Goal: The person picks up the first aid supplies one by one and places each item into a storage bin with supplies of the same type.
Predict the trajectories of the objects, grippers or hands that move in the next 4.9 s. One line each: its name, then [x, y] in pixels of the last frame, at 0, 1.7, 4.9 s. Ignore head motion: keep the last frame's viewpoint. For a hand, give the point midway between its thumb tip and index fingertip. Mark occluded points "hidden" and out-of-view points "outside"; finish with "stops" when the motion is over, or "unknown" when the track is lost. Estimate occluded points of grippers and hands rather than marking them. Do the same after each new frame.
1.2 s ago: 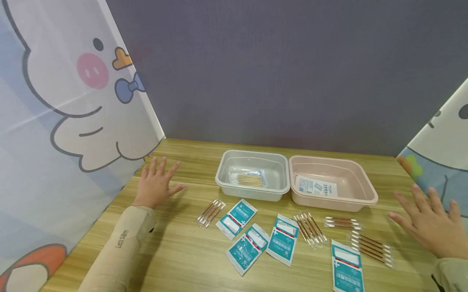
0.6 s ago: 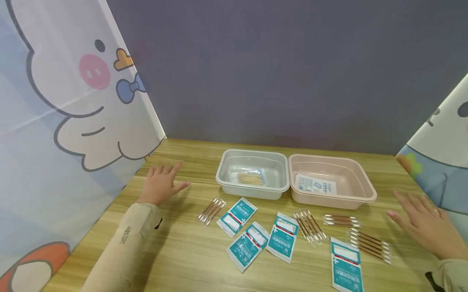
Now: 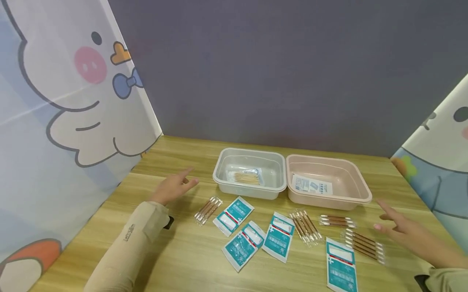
clear pack of brown cotton swabs: [364, 246] [364, 246] [341, 219]
left hand: [192, 175] [214, 173] [214, 174]

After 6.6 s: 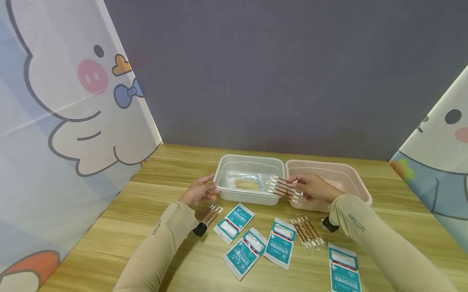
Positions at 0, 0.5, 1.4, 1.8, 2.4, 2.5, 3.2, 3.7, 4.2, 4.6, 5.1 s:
clear pack of brown cotton swabs: [284, 189] [277, 185] [260, 177] [256, 173] [253, 171] [251, 170] [253, 176] [250, 185] hidden hidden hidden
right hand: [292, 186] [283, 183] [265, 174] [259, 171] [258, 167] [256, 167] [258, 173] [258, 176] [260, 175] [271, 184] [283, 197]

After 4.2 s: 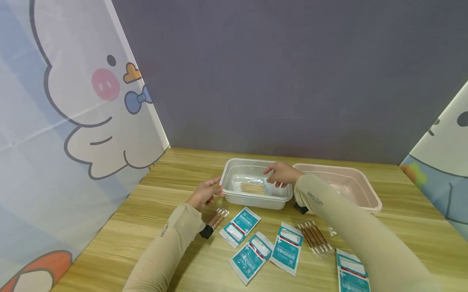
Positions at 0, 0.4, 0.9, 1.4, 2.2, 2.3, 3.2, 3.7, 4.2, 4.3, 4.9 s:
right hand: [266, 179] [276, 187] [288, 201] [298, 218] [316, 235] [318, 236] [320, 244] [315, 242] [316, 237] [316, 237] [319, 241]

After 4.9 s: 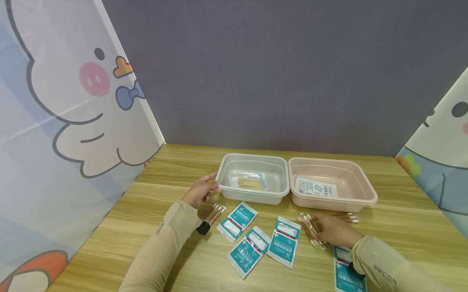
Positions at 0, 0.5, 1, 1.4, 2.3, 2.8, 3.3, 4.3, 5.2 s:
clear pack of brown cotton swabs: [312, 231] [308, 233] [307, 233] [305, 225] [292, 197] [283, 188] [275, 181] [256, 168] [251, 167]
right hand: [316, 234] [320, 242] [313, 236] [310, 226] [296, 195] [287, 183] [278, 175] [259, 162] [255, 164]

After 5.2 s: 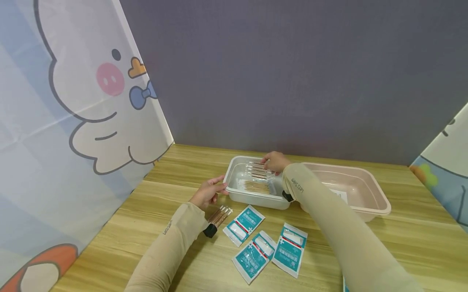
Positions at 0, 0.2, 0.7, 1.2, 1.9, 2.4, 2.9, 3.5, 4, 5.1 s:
clear pack of brown cotton swabs: [260, 170] [261, 173] [258, 185] [255, 189] [259, 187] stops
right hand: [264, 167] [265, 169] [254, 187] [254, 193] [251, 189] [283, 193] [324, 219] [356, 233] [361, 235] [348, 238]

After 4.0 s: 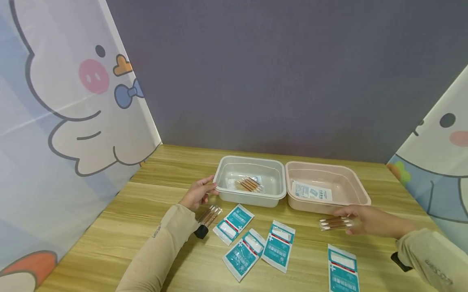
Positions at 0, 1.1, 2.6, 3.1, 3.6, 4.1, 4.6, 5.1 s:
narrow clear pack of brown cotton swabs: [336, 223] [334, 225] [332, 223] [329, 227] [318, 224] [308, 222] [299, 212] [292, 199]
right hand: [344, 229] [332, 232] [327, 228] [321, 222] [310, 218] [299, 215] [291, 206] [282, 191]

